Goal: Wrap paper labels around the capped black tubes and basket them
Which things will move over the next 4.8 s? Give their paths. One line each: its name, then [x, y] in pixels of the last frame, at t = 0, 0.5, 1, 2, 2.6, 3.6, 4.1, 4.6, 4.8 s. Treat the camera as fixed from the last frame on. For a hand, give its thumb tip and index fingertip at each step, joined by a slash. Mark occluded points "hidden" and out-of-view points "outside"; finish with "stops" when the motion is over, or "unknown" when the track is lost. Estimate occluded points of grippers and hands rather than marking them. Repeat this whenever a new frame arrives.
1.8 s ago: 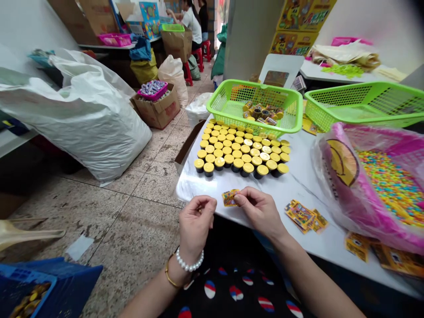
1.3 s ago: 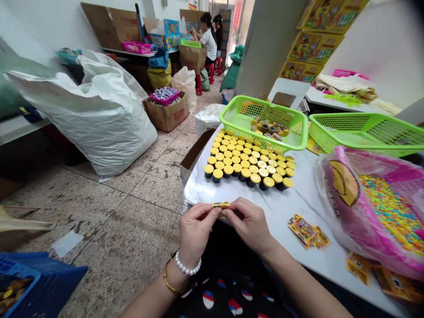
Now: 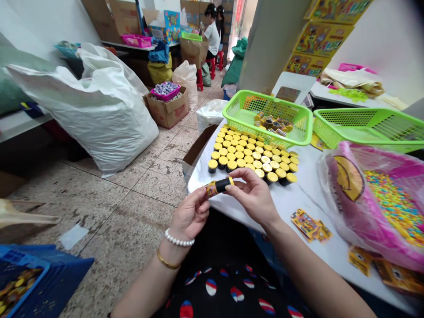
yellow printed paper label: [211, 189] [215, 192] [219, 191] [220, 192] [221, 206] [238, 206] [244, 203] [246, 203] [262, 177]
black tube with yellow cap: [224, 185] [227, 195] [242, 189] [234, 192] [236, 207] [241, 209] [245, 204] [247, 204] [263, 178]
left hand: [207, 188]/[209, 188] [213, 187]/[213, 191] [216, 186]/[213, 190] [218, 189]/[217, 191] [235, 217]/[235, 202] [247, 213]/[245, 201] [245, 206]/[244, 194] [251, 204]/[247, 199] [248, 201]/[243, 191]
right hand: [226, 187]/[231, 178] [231, 199]/[227, 192] [248, 190]/[248, 182] [235, 198]/[232, 188] [245, 215]/[244, 204] [251, 217]/[249, 207] [251, 215]/[254, 202] [256, 215]/[255, 199] [271, 177]/[270, 171]

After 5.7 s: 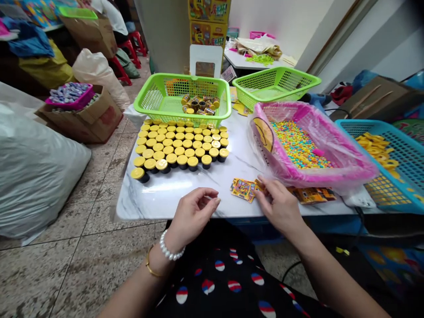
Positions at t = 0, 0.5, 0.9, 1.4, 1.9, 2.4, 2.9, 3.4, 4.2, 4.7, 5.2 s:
black tube with yellow cap: [139, 175] [139, 175] [139, 175] [139, 175] [139, 175] [139, 175] [139, 175] [139, 175] [139, 175] [139, 175] [136, 200]
yellow printed paper label: hidden hidden hidden hidden [230, 204] [220, 198] [210, 191] [202, 190] [161, 226] [143, 231] [128, 225]
small stack of yellow paper labels: [243, 189] [249, 190] [237, 187] [225, 187] [211, 196] stops
left hand: [222, 200]/[221, 196] [241, 196]/[249, 184] [236, 195]/[230, 190] [218, 185]/[216, 178] [206, 202]/[208, 201] [214, 197]/[214, 203] [206, 191]/[206, 185] [193, 200]/[191, 199] [144, 236]/[150, 233] [136, 231]/[142, 229] [116, 226]/[121, 229]
right hand: [256, 191]/[256, 176] [256, 197]/[251, 178] [241, 187]/[240, 182] [225, 191]/[227, 184] [235, 188]/[230, 184] [221, 198]/[220, 189] [216, 188]/[216, 189] [210, 194]/[208, 197] [156, 221]/[162, 227] [140, 215]/[144, 210] [133, 208]/[132, 199]

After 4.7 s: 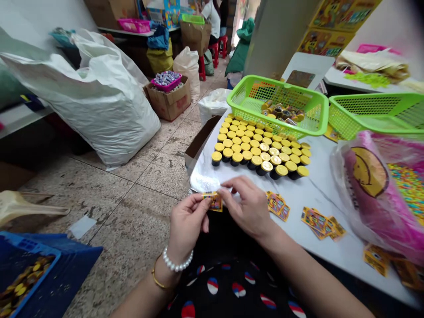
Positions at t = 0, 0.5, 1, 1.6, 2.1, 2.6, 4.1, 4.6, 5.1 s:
black tube with yellow cap: [217, 158] [214, 174] [224, 189] [225, 195] [229, 188] [230, 190] [242, 207] [242, 200] [259, 191]
yellow printed paper label: [213, 201] [200, 190] [210, 190] [212, 192] [214, 192] [216, 193] [223, 200] [219, 208] [225, 203]
left hand: [212, 198]/[213, 200] [197, 187]/[198, 191] [207, 186]/[208, 190] [212, 187]/[212, 193] [216, 192]/[216, 196] [215, 190]/[216, 192] [234, 211]/[231, 204] [238, 213]/[238, 197] [232, 200]/[233, 209]
right hand: [220, 187]/[221, 185] [216, 179]/[218, 171] [225, 197]/[233, 187] [229, 202]/[232, 193] [227, 188]/[238, 189] [229, 193]/[241, 189] [249, 214]/[247, 204] [245, 207]/[249, 197] [261, 195]/[261, 179]

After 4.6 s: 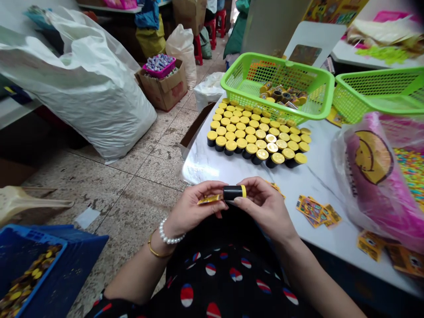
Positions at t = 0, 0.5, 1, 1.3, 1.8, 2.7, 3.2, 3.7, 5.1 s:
black tube with yellow cap: [234, 192] [252, 181] [243, 195] [250, 192] [247, 193] [244, 200] [245, 203] [244, 200] [260, 192]
yellow printed paper label: [209, 200] [216, 195] [219, 194] [228, 198] [226, 194] [225, 197] [227, 197] [229, 196] [254, 189]
left hand: [227, 205]/[228, 189] [221, 192]/[224, 200] [233, 198]/[226, 199] [225, 194]/[212, 191] [226, 194]/[221, 200] [222, 193]/[220, 198] [221, 195]/[220, 200] [235, 204]/[233, 195] [259, 206]/[257, 184]
right hand: [235, 198]/[240, 189] [252, 186]/[253, 169] [247, 196]/[245, 186] [252, 191]/[253, 182] [248, 195]/[252, 185] [244, 209]/[250, 197] [242, 210]/[243, 198] [249, 210]/[245, 192] [270, 204]/[270, 195]

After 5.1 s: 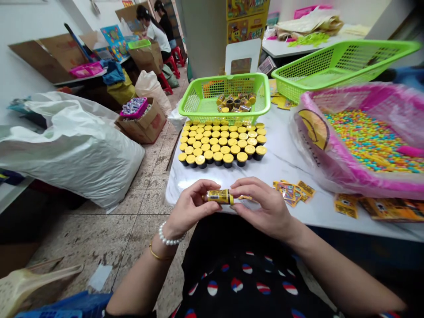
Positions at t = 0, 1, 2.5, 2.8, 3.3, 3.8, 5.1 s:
yellow printed paper label: hidden hidden hidden [247, 185] [242, 183] [243, 185] [221, 193]
left hand: [224, 209]/[222, 190] [226, 191]/[228, 191] [221, 183]/[222, 183] [234, 188]/[230, 186] [240, 192]/[238, 193] [246, 194]/[244, 193] [220, 192]/[219, 197]
right hand: [236, 204]/[230, 197] [226, 194]/[229, 190] [237, 156]/[239, 156] [248, 187]/[250, 185] [248, 182]/[245, 187] [252, 183]/[248, 186] [233, 176]/[240, 175]

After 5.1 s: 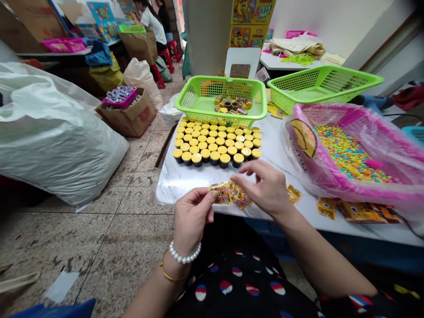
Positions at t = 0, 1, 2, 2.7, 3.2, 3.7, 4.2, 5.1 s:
black tube with yellow cap: [238, 160] [236, 175] [225, 189] [224, 197] [228, 201] [217, 186] hidden hidden
yellow printed paper label: [219, 193] [212, 185] [214, 191] [220, 197] [225, 201] [213, 185] hidden hidden
left hand: [219, 191]/[216, 196] [210, 185]/[208, 186] [224, 195]/[221, 185] [227, 205]/[231, 198] [236, 208]/[235, 194] [224, 190]/[216, 178] [216, 187]/[209, 175] [232, 195]/[236, 189]
right hand: [232, 176]/[238, 175] [239, 172]/[236, 166] [229, 198]/[226, 183] [230, 203]/[227, 196] [236, 199]/[236, 194] [221, 183]/[219, 180] [225, 108]/[227, 114] [238, 169]/[245, 167]

